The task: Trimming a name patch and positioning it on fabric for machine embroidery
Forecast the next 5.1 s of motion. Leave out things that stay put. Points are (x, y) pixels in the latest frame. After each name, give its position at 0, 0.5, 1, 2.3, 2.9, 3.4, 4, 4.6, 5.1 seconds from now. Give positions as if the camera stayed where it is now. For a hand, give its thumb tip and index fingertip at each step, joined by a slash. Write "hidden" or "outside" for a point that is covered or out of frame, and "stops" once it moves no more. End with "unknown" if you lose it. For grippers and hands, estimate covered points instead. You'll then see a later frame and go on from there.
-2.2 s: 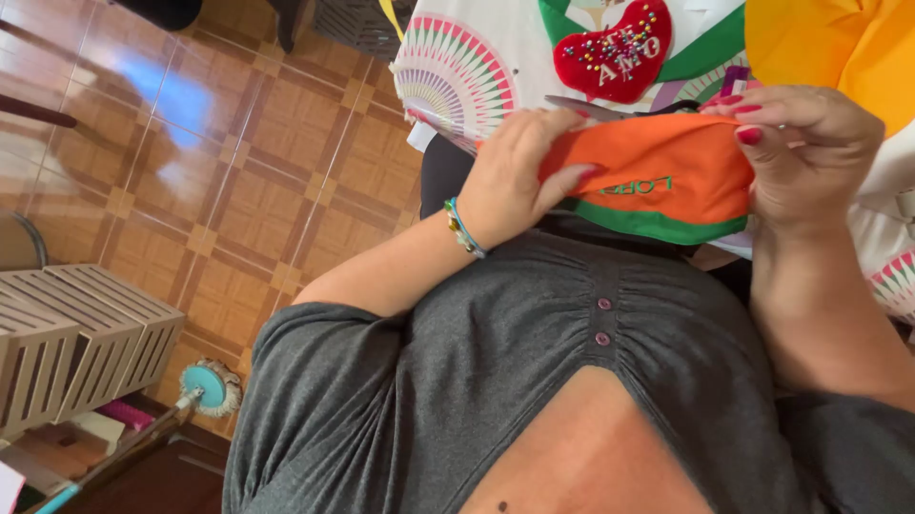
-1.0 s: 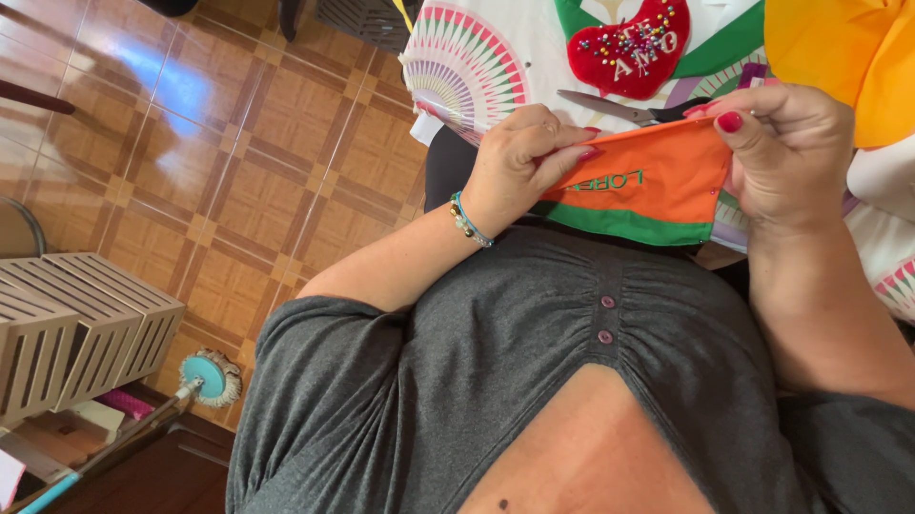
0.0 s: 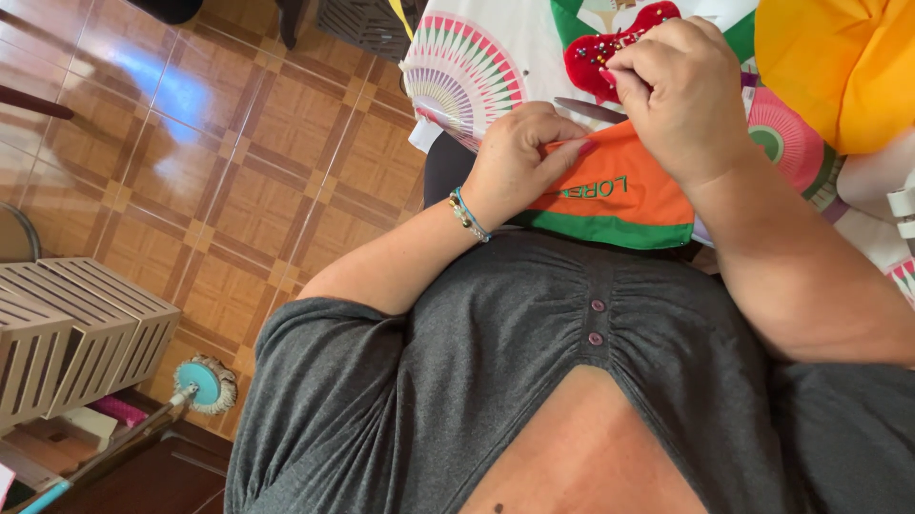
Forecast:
orange and green name patch: (615, 193) (586, 202) (578, 203) (581, 200) (587, 198) (588, 199) (584, 207) (596, 187) (611, 175)
yellow-headed sewing pin: hidden (605, 138) (607, 144) hidden hidden hidden hidden (596, 143) (624, 120)
left hand: (586, 142)/(589, 141) (591, 148)/(587, 155) (586, 151)/(586, 165) (574, 147)/(588, 116) (577, 148)/(596, 153) (571, 154)/(590, 151) (584, 164)/(597, 173) (580, 141)/(566, 150) (528, 136)/(528, 98)
right hand: (615, 61)/(620, 65) (627, 125)/(629, 124) (628, 143)/(633, 140) (614, 152)/(620, 153) (620, 146)/(632, 145) (619, 146)/(632, 144) (617, 168)/(631, 162) (666, 139)/(682, 135) (696, 106)/(722, 99)

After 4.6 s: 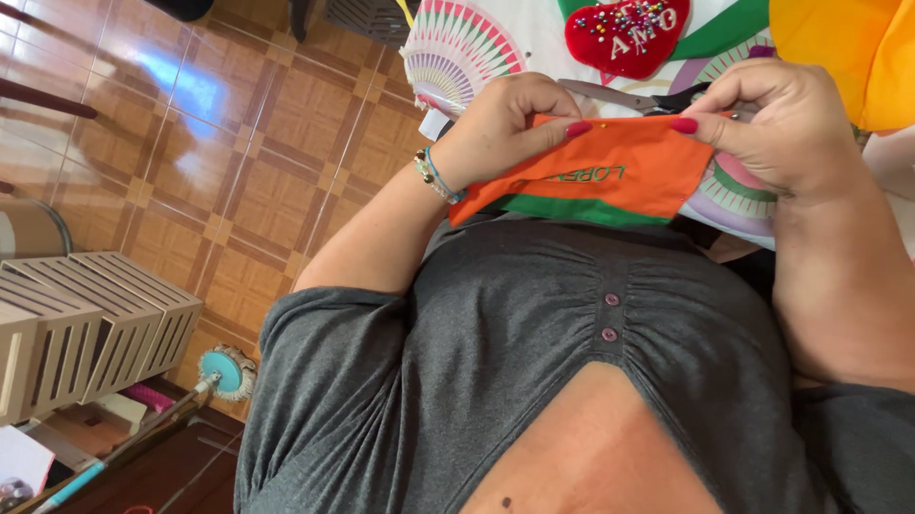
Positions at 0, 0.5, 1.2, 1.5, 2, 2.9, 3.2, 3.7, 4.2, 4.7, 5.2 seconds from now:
orange and green name patch: (600, 171) (616, 158) (598, 157) (593, 153) (616, 145) (635, 152) (629, 153) (630, 152) (629, 160) (624, 162) (621, 164)
yellow-headed sewing pin: (600, 126) (629, 101) (621, 123) (610, 119) (639, 81) hidden hidden hidden hidden hidden hidden
white-headed sewing pin: hidden hidden hidden hidden hidden hidden hidden (612, 59) (602, 102) hidden hidden
left hand: (582, 123)/(568, 134) (528, 120)/(528, 81) (506, 99)/(511, 86) (505, 92)/(504, 91) (516, 78)/(507, 90) (562, 90)/(554, 102) (566, 91)/(554, 102) (565, 96)/(560, 101) (577, 106)/(568, 122) (580, 102)/(556, 124) (577, 104)/(568, 113)
right hand: (675, 120)/(691, 115) (707, 84)/(734, 76) (709, 157)/(744, 134) (685, 163)/(740, 153) (748, 67)/(774, 60) (634, 34)/(621, 29) (602, 53)/(615, 33) (654, 41)/(648, 49) (623, 90)/(633, 88) (602, 105)/(615, 104) (606, 100)/(612, 99)

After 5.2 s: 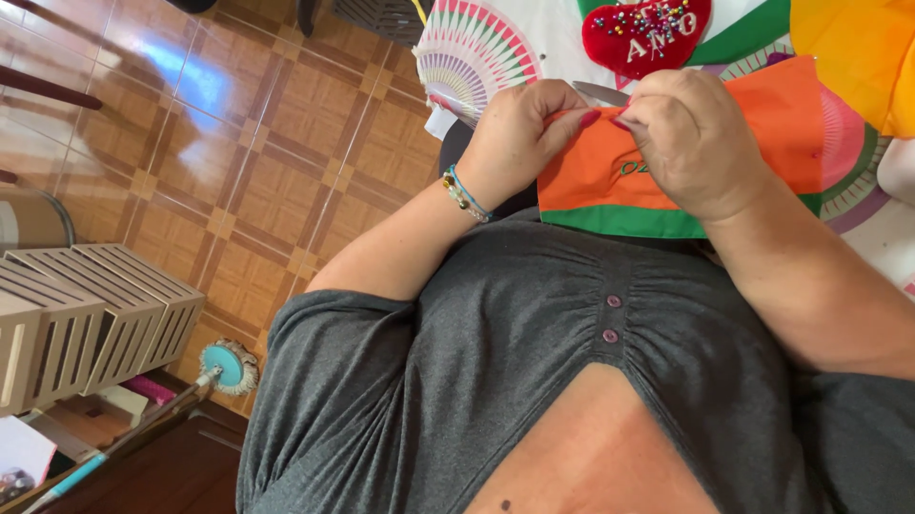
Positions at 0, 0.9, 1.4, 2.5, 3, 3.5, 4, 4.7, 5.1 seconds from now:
orange and green name patch: (636, 174) (637, 183) (640, 183) (657, 204) (661, 193) (666, 254) (693, 302) (706, 289) (704, 285)
left hand: (593, 112)/(583, 121) (583, 131)/(596, 140) (581, 131)/(596, 137) (601, 160)/(619, 165) (610, 134)/(625, 138) (686, 203)/(695, 190) (741, 253)/(739, 238) (734, 220)/(742, 219) (733, 216)/(725, 223)
right hand: (623, 109)/(630, 108) (635, 130)/(641, 124) (630, 120)/(642, 120) (652, 176)/(654, 143) (644, 161)/(654, 143) (696, 200)/(710, 194) (729, 221)/(755, 206) (741, 211)/(754, 212) (717, 207)/(753, 202)

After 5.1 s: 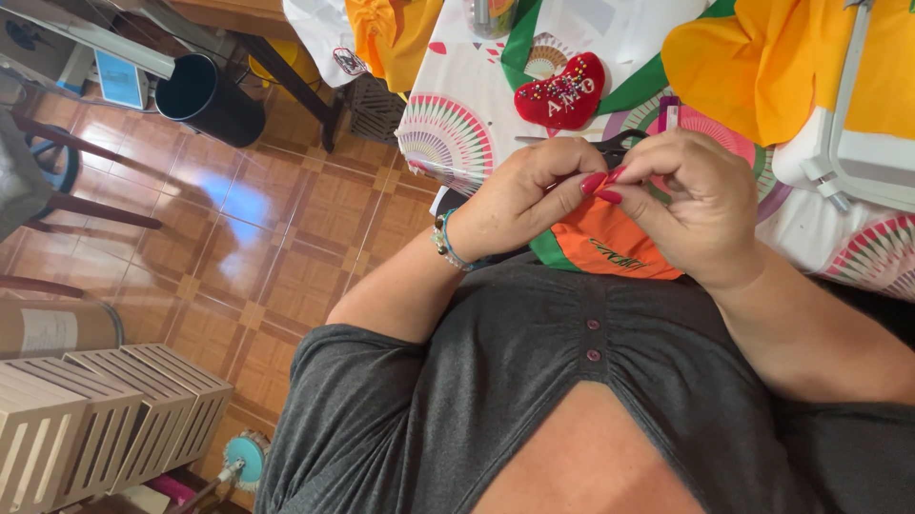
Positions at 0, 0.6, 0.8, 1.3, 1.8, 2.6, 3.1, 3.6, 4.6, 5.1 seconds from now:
orange and green name patch: (603, 240) (606, 235) (608, 231) (614, 222) (598, 230) (543, 211) (528, 195) (536, 200) (557, 202) (557, 201)
white-headed sewing pin: hidden hidden hidden hidden hidden (542, 205) (524, 172) (534, 177) (557, 173) hidden
left hand: (594, 175)/(600, 188) (594, 177)/(589, 192) (589, 179)/(585, 193) (569, 166)/(588, 139) (583, 185)/(594, 160) (523, 167)/(535, 162) (500, 137)/(510, 140) (509, 140)/(518, 144) (529, 139)/(538, 138) (536, 129)/(546, 130)
right hand: (603, 184)/(623, 175) (600, 184)/(609, 178) (594, 183)/(615, 170) (607, 165)/(628, 163) (601, 174)/(624, 169) (575, 121)/(581, 123) (537, 102)/(538, 98) (540, 101)/(539, 94) (556, 112)/(570, 116) (548, 119)/(551, 128)

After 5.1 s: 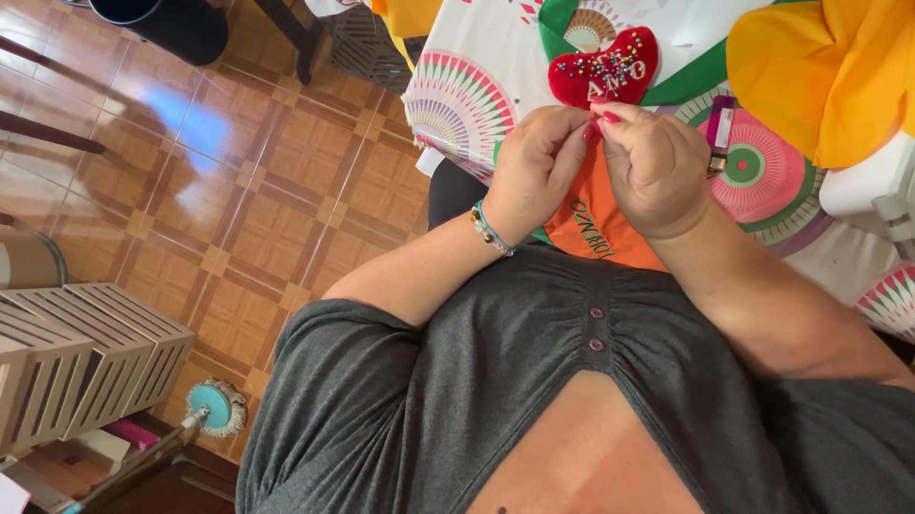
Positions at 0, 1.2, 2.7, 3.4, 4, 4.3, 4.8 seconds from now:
orange and green name patch: (598, 214) (619, 208) (619, 215) (632, 196) (619, 199) (616, 199) (612, 192)
left hand: (586, 126)/(597, 127) (603, 140)/(611, 132) (613, 136)/(621, 138) (599, 159)/(587, 101) (573, 153)/(580, 124) (570, 149)/(576, 138) (569, 141)/(572, 140)
right hand: (604, 118)/(605, 128) (638, 107)/(656, 112) (640, 134)/(635, 113) (700, 120)/(700, 120) (707, 124)/(713, 125) (700, 122)/(704, 124) (640, 138)/(660, 100)

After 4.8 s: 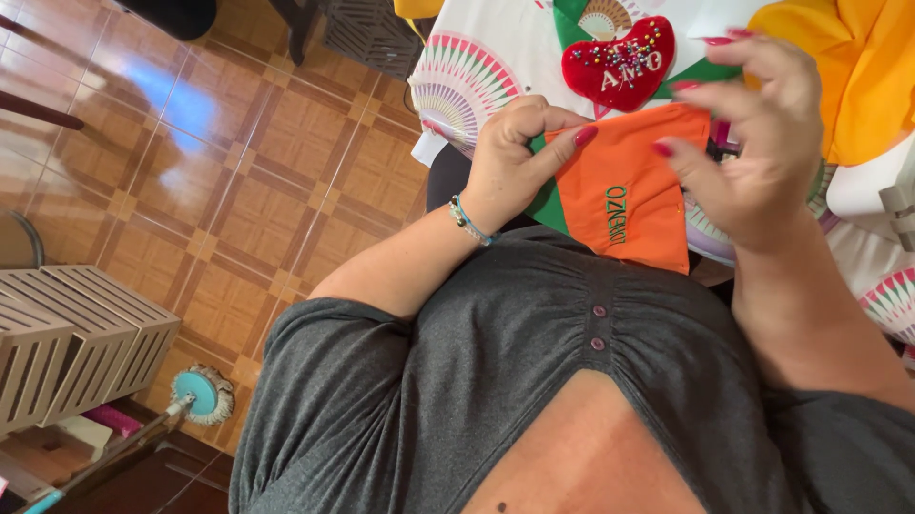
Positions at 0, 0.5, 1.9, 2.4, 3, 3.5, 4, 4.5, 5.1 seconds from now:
orange and green name patch: (626, 186) (632, 185) (600, 203) (598, 207) (595, 206) (597, 207) (608, 207) (617, 211) (630, 211)
sewing pin: hidden hidden hidden (612, 142) (607, 146) hidden hidden hidden (645, 160)
left hand: (585, 132)/(588, 132) (586, 134)/(591, 132) (589, 144)/(588, 147) (588, 143)/(590, 149) (590, 141)/(591, 148) (594, 146)/(596, 152) (598, 144)/(596, 150) (590, 162)/(610, 167) (602, 163)/(626, 160)
right hand: (661, 132)/(684, 92) (725, 61)/(732, 79) (637, 119)/(642, 119) (630, 146)/(638, 141) (610, 147)/(613, 150) (616, 146)/(615, 152) (626, 141)/(632, 153) (638, 165)/(654, 166) (642, 176)/(646, 118)

